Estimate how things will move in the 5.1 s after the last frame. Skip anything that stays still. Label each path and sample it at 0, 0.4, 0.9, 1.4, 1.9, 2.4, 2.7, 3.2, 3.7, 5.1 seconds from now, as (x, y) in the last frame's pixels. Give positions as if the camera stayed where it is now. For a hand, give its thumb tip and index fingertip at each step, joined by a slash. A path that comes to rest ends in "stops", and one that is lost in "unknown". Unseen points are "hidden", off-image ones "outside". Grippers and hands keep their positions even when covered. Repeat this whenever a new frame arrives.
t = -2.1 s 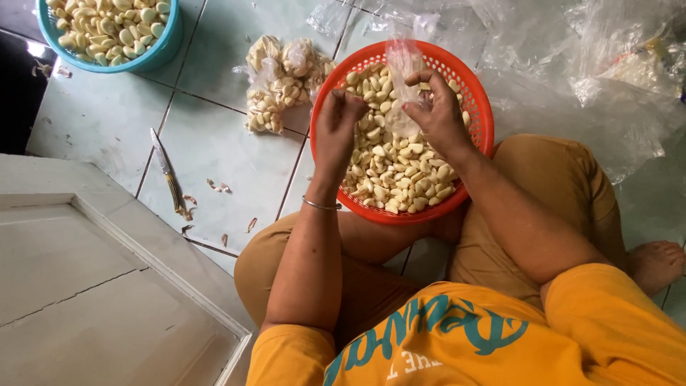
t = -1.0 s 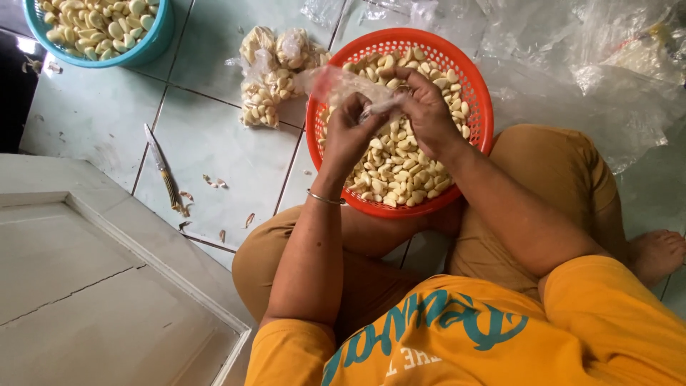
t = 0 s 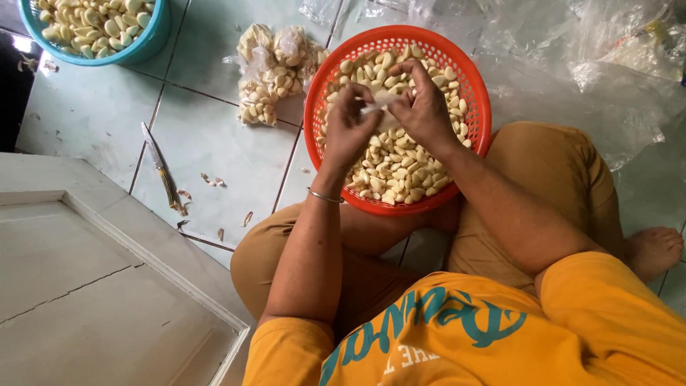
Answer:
small clear plastic bag: (384, 109) (382, 90) (355, 106) (352, 114) (372, 121) (366, 121) (379, 118) (375, 128) (378, 121) (364, 135)
handful of peeled garlic cloves: hidden hidden hidden hidden (390, 95) (371, 116) (385, 106) hidden hidden hidden
left hand: (379, 109)/(373, 105) (385, 116)/(381, 107) (341, 102)/(341, 97) (337, 99)/(340, 91) (365, 103)/(365, 101) (361, 99)/(363, 97) (371, 104)/(372, 100) (369, 103)/(372, 101) (370, 98)/(372, 98) (361, 91)/(362, 99)
right hand: (391, 99)/(390, 76) (395, 96)/(395, 69) (415, 88)/(429, 69) (366, 144)/(370, 110) (376, 108)/(375, 89) (386, 114)/(370, 91) (396, 106)/(388, 93) (385, 114)/(376, 90) (406, 89)/(399, 75) (385, 130)/(359, 105)

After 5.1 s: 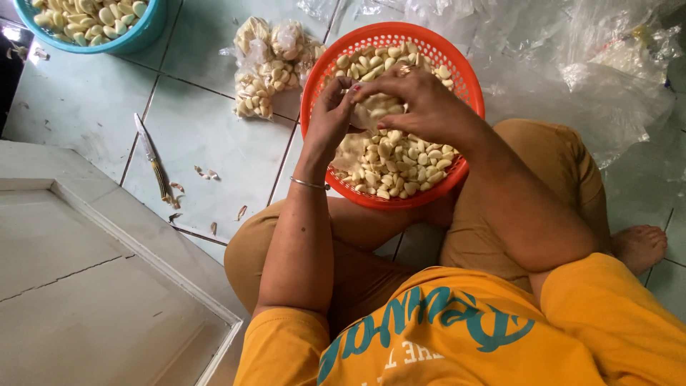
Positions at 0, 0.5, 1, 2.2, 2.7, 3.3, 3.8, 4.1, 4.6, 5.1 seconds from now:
small clear plastic bag: (362, 129) (363, 116) (374, 105) (368, 109) (366, 109) (359, 113) (372, 111) (373, 107) (373, 103) (375, 101)
handful of peeled garlic cloves: hidden hidden hidden hidden (411, 95) (359, 96) hidden hidden hidden hidden
right hand: (383, 124)/(358, 97) (378, 77)/(370, 71) (394, 92)/(401, 94) (373, 168)/(371, 141) (397, 117)/(389, 96) (374, 102)/(362, 60) (381, 106)/(382, 81) (391, 90)/(393, 63) (397, 180)/(380, 151) (410, 104)/(405, 99)

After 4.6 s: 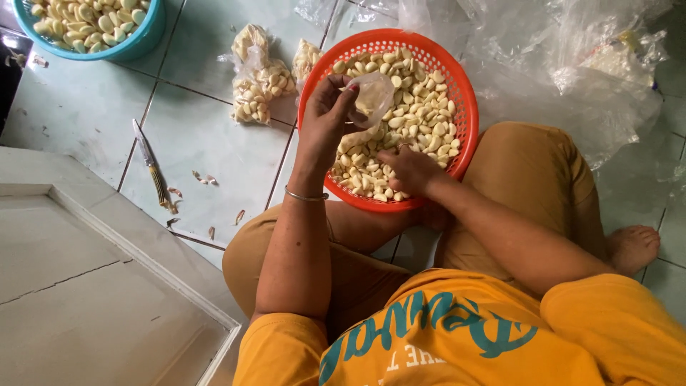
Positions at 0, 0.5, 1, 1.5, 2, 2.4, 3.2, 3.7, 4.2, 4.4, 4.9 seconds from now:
small clear plastic bag: (368, 106) (370, 105) (367, 105) (362, 104) (363, 106) (358, 116) (361, 102) stops
right hand: (393, 182)/(376, 155) (404, 107)/(399, 102) (397, 101)/(391, 92) (385, 180)/(369, 158) (394, 118)/(392, 115) (362, 98)/(353, 91) (403, 191)/(387, 180) (404, 197)/(401, 182) (394, 195)/(376, 175) (381, 170)/(397, 187) (380, 180)/(391, 184)

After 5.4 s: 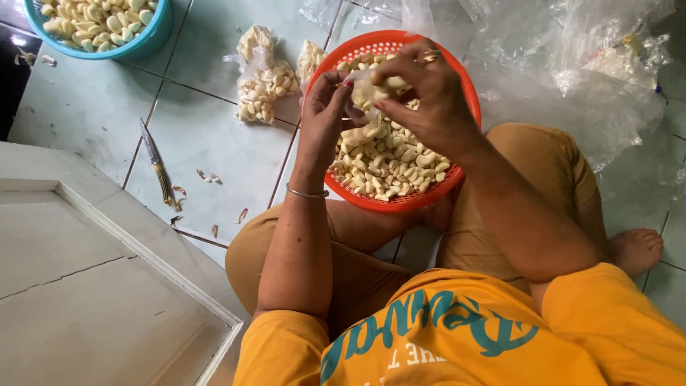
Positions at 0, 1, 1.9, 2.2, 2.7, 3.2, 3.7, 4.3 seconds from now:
small clear plastic bag: (366, 107) (371, 107) (379, 117) (389, 139) (461, 162) (397, 161) (369, 143) (386, 145)
left hand: (350, 83)/(353, 83) (356, 83)/(352, 87) (392, 128)/(382, 135) (403, 138)/(399, 143) (392, 140)/(391, 137) (387, 147)/(400, 170) (376, 162)/(373, 170) (386, 148)/(392, 151)
right hand: (379, 104)/(377, 87) (395, 101)/(402, 85) (416, 123)/(414, 69) (375, 159)/(377, 120) (435, 231)/(425, 214) (392, 180)/(394, 177) (393, 167)/(393, 171) (392, 141)/(389, 145)

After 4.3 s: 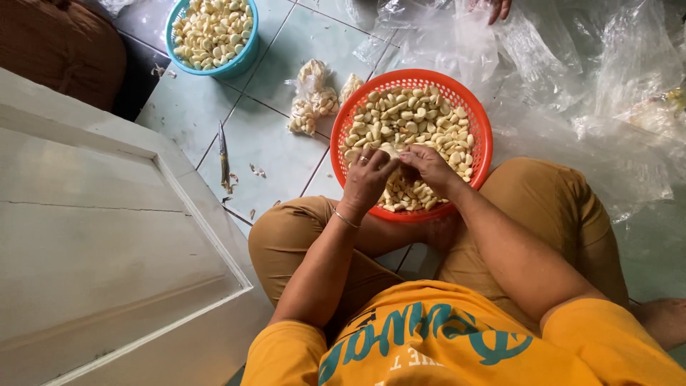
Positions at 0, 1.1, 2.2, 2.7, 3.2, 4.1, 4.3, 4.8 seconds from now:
small clear plastic bag: (390, 157) (393, 165) (398, 166) (348, 76) (338, 67) stops
small clear plastic bag: hidden hidden hidden hidden hidden (387, 98) (373, 101) (365, 100)
left hand: (392, 160)/(396, 164) (390, 163)/(393, 152) (395, 154)/(397, 158) (310, 114)/(311, 107) (320, 111)/(320, 104) (359, 114)/(358, 102) (364, 118)/(359, 113) (374, 135)/(368, 126)
right hand: (401, 157)/(398, 160) (393, 168)/(394, 135) (391, 164)/(394, 161) (359, 57)/(363, 62) (379, 56)/(373, 45) (419, 84)/(421, 77) (382, 122)/(399, 93) (378, 130)/(374, 106)

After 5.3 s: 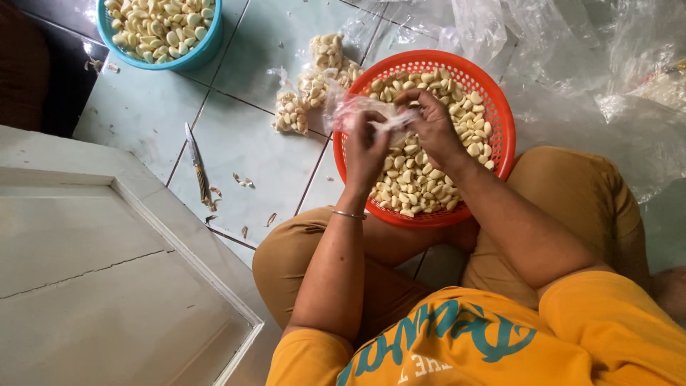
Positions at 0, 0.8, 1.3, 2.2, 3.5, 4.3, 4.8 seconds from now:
small clear plastic bag: (362, 113) (399, 133) (332, 116) (375, 131) (383, 134) (389, 138) (396, 134)
left hand: (396, 131)/(388, 122) (396, 137)/(388, 119) (317, 114)/(310, 109) (359, 118)/(360, 115) (374, 120)/(375, 118) (378, 122)/(378, 118) (386, 124)/(386, 124)
right hand: (397, 118)/(395, 98) (416, 115)/(401, 91) (380, 129)/(381, 103) (422, 145)/(411, 139) (428, 159)/(410, 143) (404, 119)/(398, 111) (414, 117)/(419, 124)

